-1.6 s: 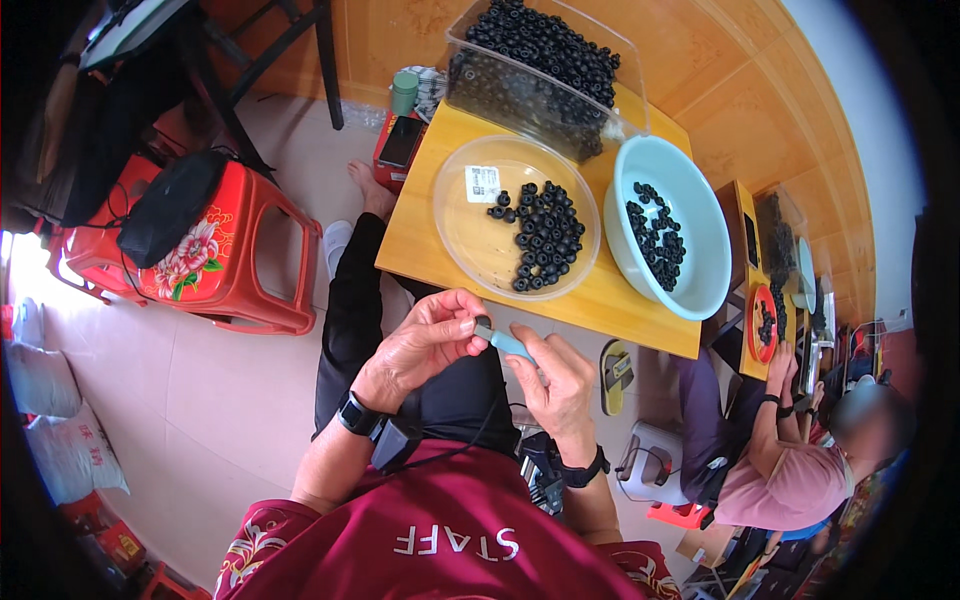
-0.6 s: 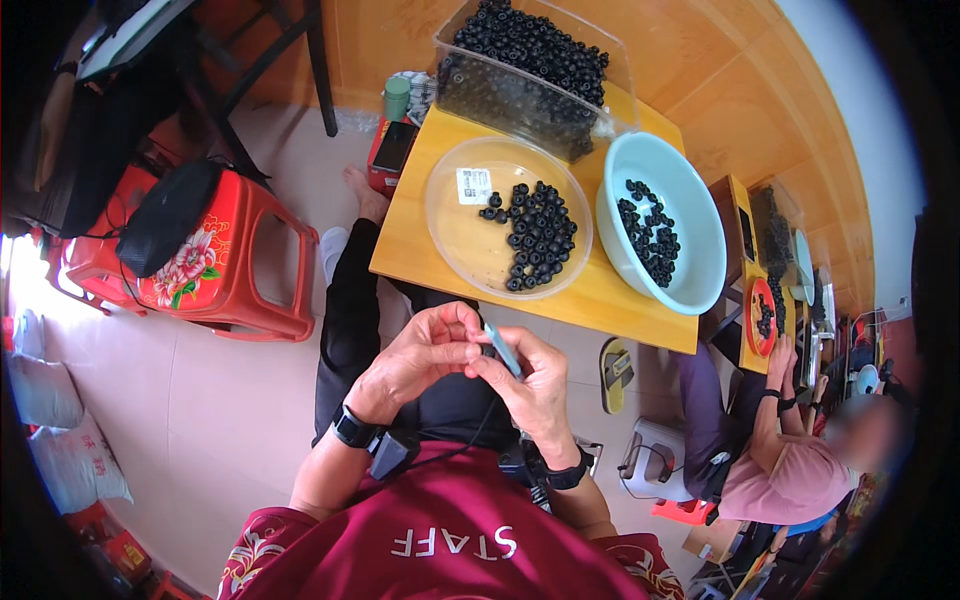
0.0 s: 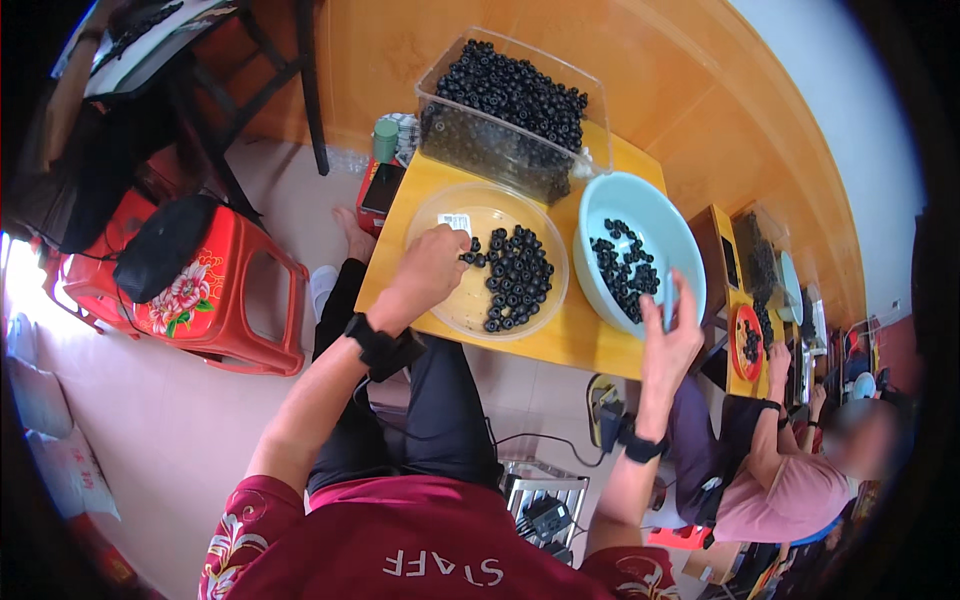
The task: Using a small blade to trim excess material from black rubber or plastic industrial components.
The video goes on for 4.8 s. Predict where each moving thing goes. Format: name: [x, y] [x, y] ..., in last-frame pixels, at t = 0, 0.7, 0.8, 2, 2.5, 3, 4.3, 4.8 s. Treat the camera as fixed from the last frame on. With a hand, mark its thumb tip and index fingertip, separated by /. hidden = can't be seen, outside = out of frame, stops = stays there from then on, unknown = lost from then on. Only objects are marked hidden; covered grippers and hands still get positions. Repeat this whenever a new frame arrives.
light blue craft knife: [669, 298] [545, 371] [541, 371] [481, 382] [480, 379] [495, 394] [533, 360] [479, 369]
small black rubber ring: hidden [481, 318] [477, 329] [460, 363] [456, 366] [470, 390] hidden hidden
small black rubber ring: hidden [471, 264] [471, 264] [471, 264] [471, 264] [471, 264] [460, 311] [458, 349]
left hand: [461, 261]/[465, 248] [480, 325]/[481, 306] [476, 335]/[479, 317] [447, 361]/[453, 350] [444, 362]/[446, 356] [461, 386]/[461, 372] [452, 306]/[456, 293] [444, 346]/[454, 334]
right hand: [644, 299]/[665, 277] [533, 376]/[539, 362] [529, 377]/[535, 363] [486, 395]/[492, 371] [485, 391]/[491, 367] [466, 409]/[477, 375] [530, 377]/[534, 360] [481, 384]/[488, 360]

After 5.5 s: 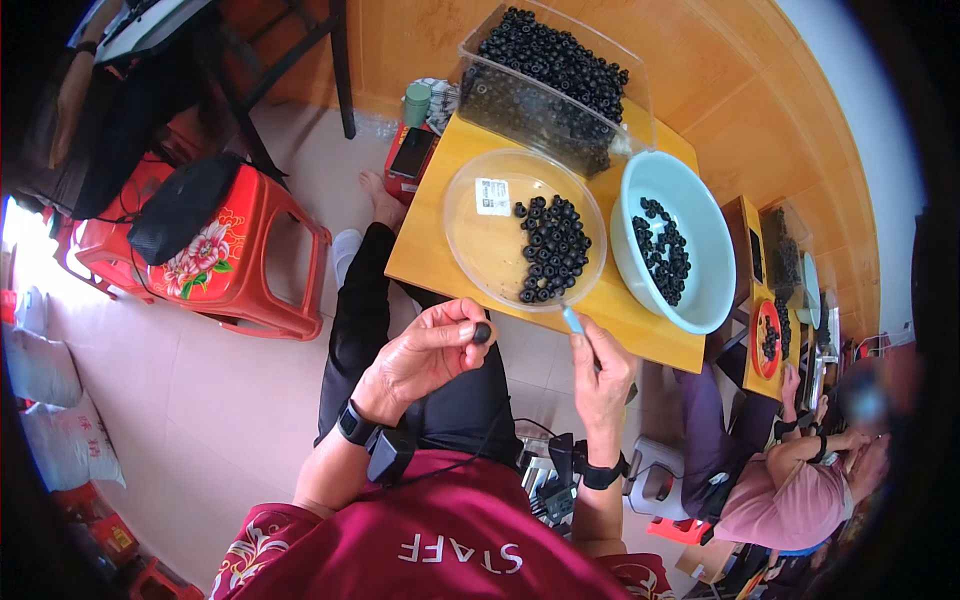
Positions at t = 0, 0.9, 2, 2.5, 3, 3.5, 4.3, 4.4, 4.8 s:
light blue craft knife: [573, 321] [502, 348] [697, 288] [605, 346] [583, 352] [513, 360] [564, 333] [561, 336] [507, 349]
small black rubber ring: hidden hidden hidden hidden [514, 304] [489, 334] [485, 377] [484, 355] [487, 357]
left hand: [468, 327]/[477, 320] [468, 323]/[479, 318] [518, 267]/[517, 261] [527, 274]/[533, 264] [507, 304]/[522, 290] [479, 334]/[490, 320] [475, 374]/[475, 363] [471, 349]/[476, 342] [477, 349]/[477, 337]
right hand: [573, 337]/[580, 313] [505, 366]/[515, 337] [684, 286]/[705, 265] [591, 343]/[601, 333] [569, 356]/[575, 344] [515, 371]/[518, 352] [564, 343]/[566, 327] [561, 351]/[565, 331] [482, 364]/[486, 344]

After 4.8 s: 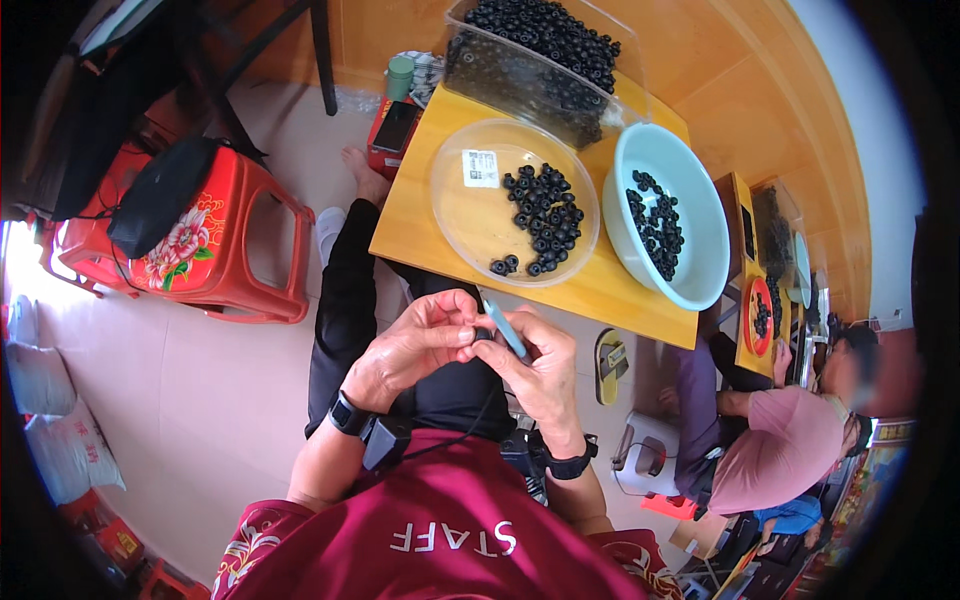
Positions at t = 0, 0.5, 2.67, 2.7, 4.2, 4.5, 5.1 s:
light blue craft knife: [502, 327] [576, 323] [517, 339] [517, 339] [572, 323] [695, 259] [655, 312]
small black rubber ring: [482, 336] [535, 329] hidden hidden hidden hidden hidden
small black rubber ring: [511, 262] [511, 262] [491, 317] [491, 317] [543, 329] [678, 261] hidden
left hand: [471, 327]/[470, 315] [508, 321]/[507, 305] [479, 317]/[484, 303] [479, 317]/[482, 304] [520, 317]/[522, 309] [500, 252]/[506, 240] [499, 258]/[510, 260]
right hand: [476, 344]/[480, 322] [529, 340]/[535, 322] [519, 352]/[524, 333] [519, 352]/[524, 333] [540, 338]/[544, 326] [670, 265]/[677, 254] [630, 313]/[641, 301]

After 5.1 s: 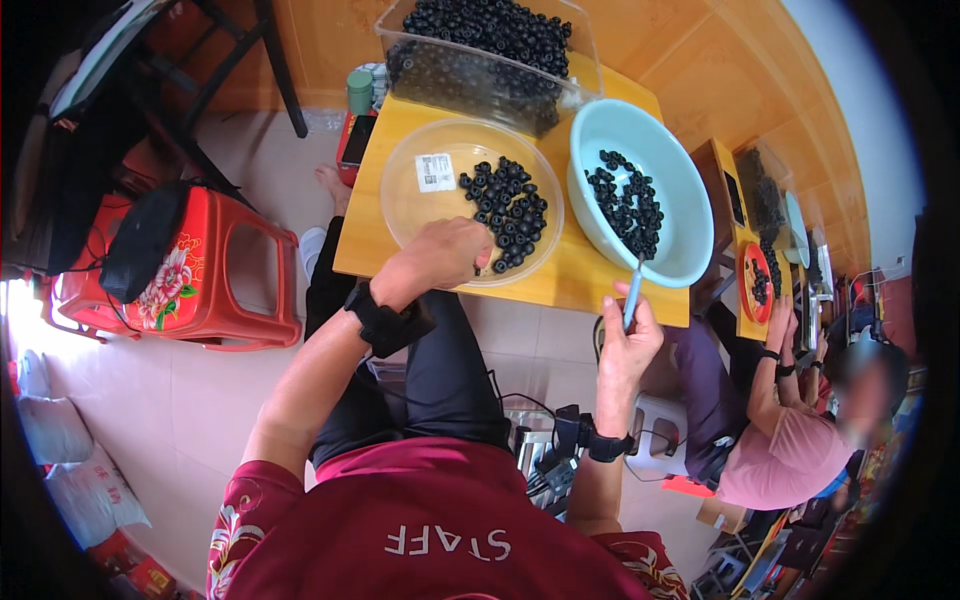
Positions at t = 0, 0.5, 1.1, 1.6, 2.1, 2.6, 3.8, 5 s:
light blue craft knife: [633, 294] [585, 308] [473, 342] [449, 341] [456, 344] [471, 342] [546, 240] [536, 302]
round clear plastic tray: [471, 202] [471, 202] [471, 202] [471, 202] [471, 202] [471, 202] [467, 203] [444, 210]
small black rubber ring: [477, 270] [479, 251] [426, 318] [420, 321] [423, 329] [430, 347] hidden hidden
left hand: [463, 260]/[475, 261] [475, 252]/[490, 239] [417, 315]/[423, 301] [410, 320]/[419, 308] [410, 328]/[414, 322] [419, 347]/[423, 332] [496, 259]/[489, 246] [443, 304]/[453, 294]
right hand: [606, 299]/[616, 285] [563, 313]/[571, 300] [473, 352]/[475, 328] [457, 357]/[458, 327] [463, 356]/[465, 326] [446, 366]/[455, 326] [532, 250]/[540, 227] [539, 315]/[538, 283]

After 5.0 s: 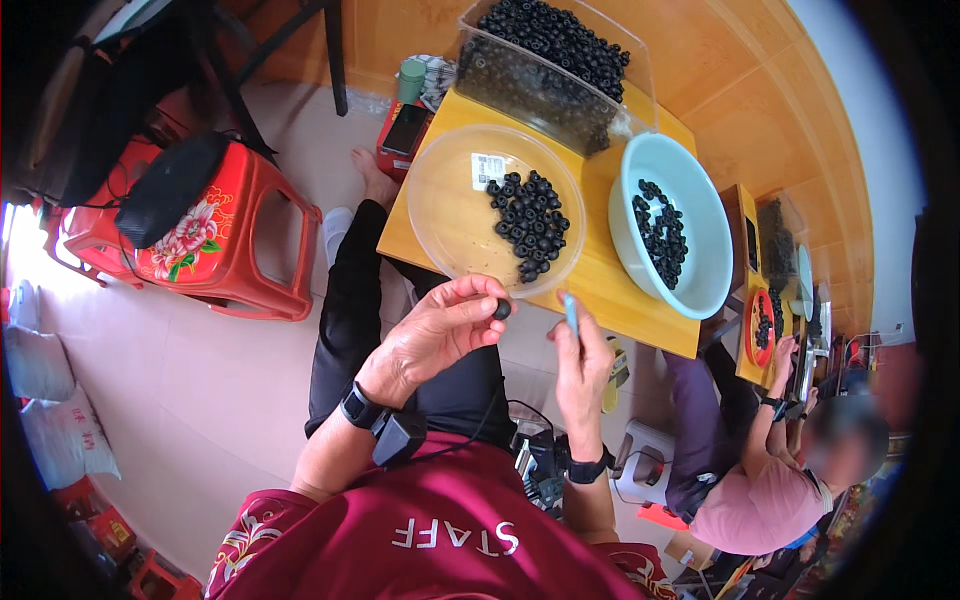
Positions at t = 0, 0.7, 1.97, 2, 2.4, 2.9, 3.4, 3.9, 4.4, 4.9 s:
light blue craft knife: [570, 312] [520, 341] [552, 345] [547, 343] [552, 353] [703, 273] [626, 318] [587, 322] [535, 338] [520, 349]
small black rubber ring: [501, 309] [501, 319] [517, 352] [518, 353] [531, 363] hidden hidden hidden hidden hidden
small black rubber ring: hidden hidden hidden hidden hidden hidden hidden [506, 281] [489, 311] [498, 320]
left hand: [489, 299]/[500, 291] [487, 314]/[496, 303] [507, 344]/[508, 333] [508, 347]/[509, 336] [522, 354]/[517, 343] [491, 240]/[494, 224] [491, 233]/[503, 224] [503, 266]/[515, 269] [471, 302]/[485, 293] [480, 317]/[494, 304]
right hand: [572, 324]/[575, 294] [525, 359]/[530, 328] [523, 361]/[534, 333] [517, 361]/[526, 334] [521, 373]/[525, 350] [682, 280]/[692, 263] [602, 325]/[609, 315] [566, 331]/[570, 319] [531, 348]/[534, 334] [519, 359]/[526, 341]

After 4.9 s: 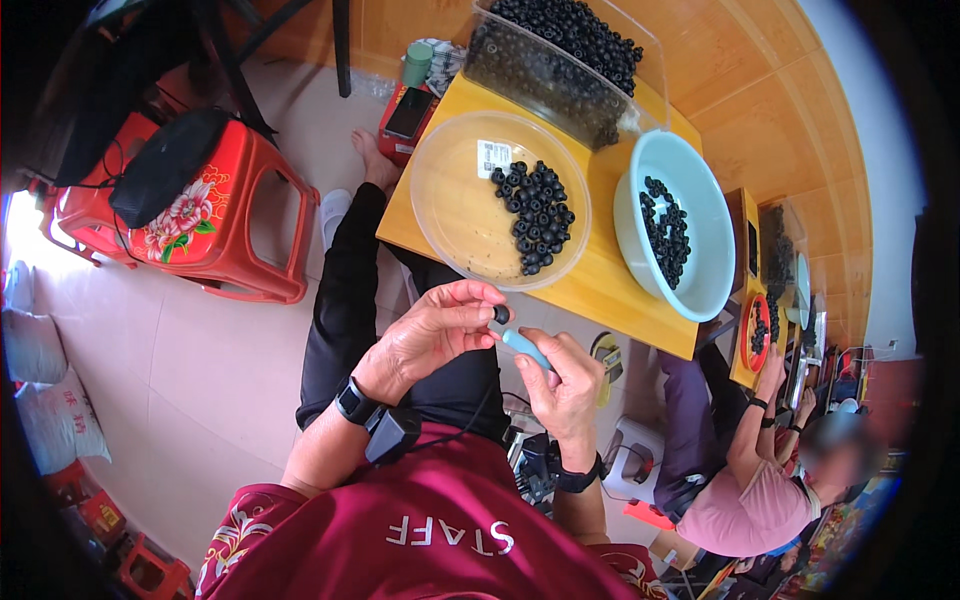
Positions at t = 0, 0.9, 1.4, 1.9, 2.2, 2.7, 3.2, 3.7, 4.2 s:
light blue craft knife: [522, 345] [525, 339] [586, 323] [533, 329] [524, 328] [658, 305] [641, 314] [568, 328] [573, 330]
small black rubber ring: [501, 313] [501, 316] [504, 341] [508, 340] [496, 361] [635, 298] hidden hidden hidden
left hand: [483, 310]/[498, 297] [486, 312]/[494, 302] [494, 337]/[502, 326] [501, 337]/[499, 321] [490, 358]/[488, 335] [503, 298]/[506, 281] [517, 247]/[529, 238] [517, 247]/[526, 236] [525, 286]/[530, 265]
right hand: [521, 356]/[528, 337] [526, 353]/[535, 334] [575, 336]/[583, 319] [502, 351]/[511, 328] [501, 355]/[500, 343] [627, 310]/[637, 292] [618, 317]/[625, 306] [550, 336]/[552, 327] [553, 335]/[555, 324]

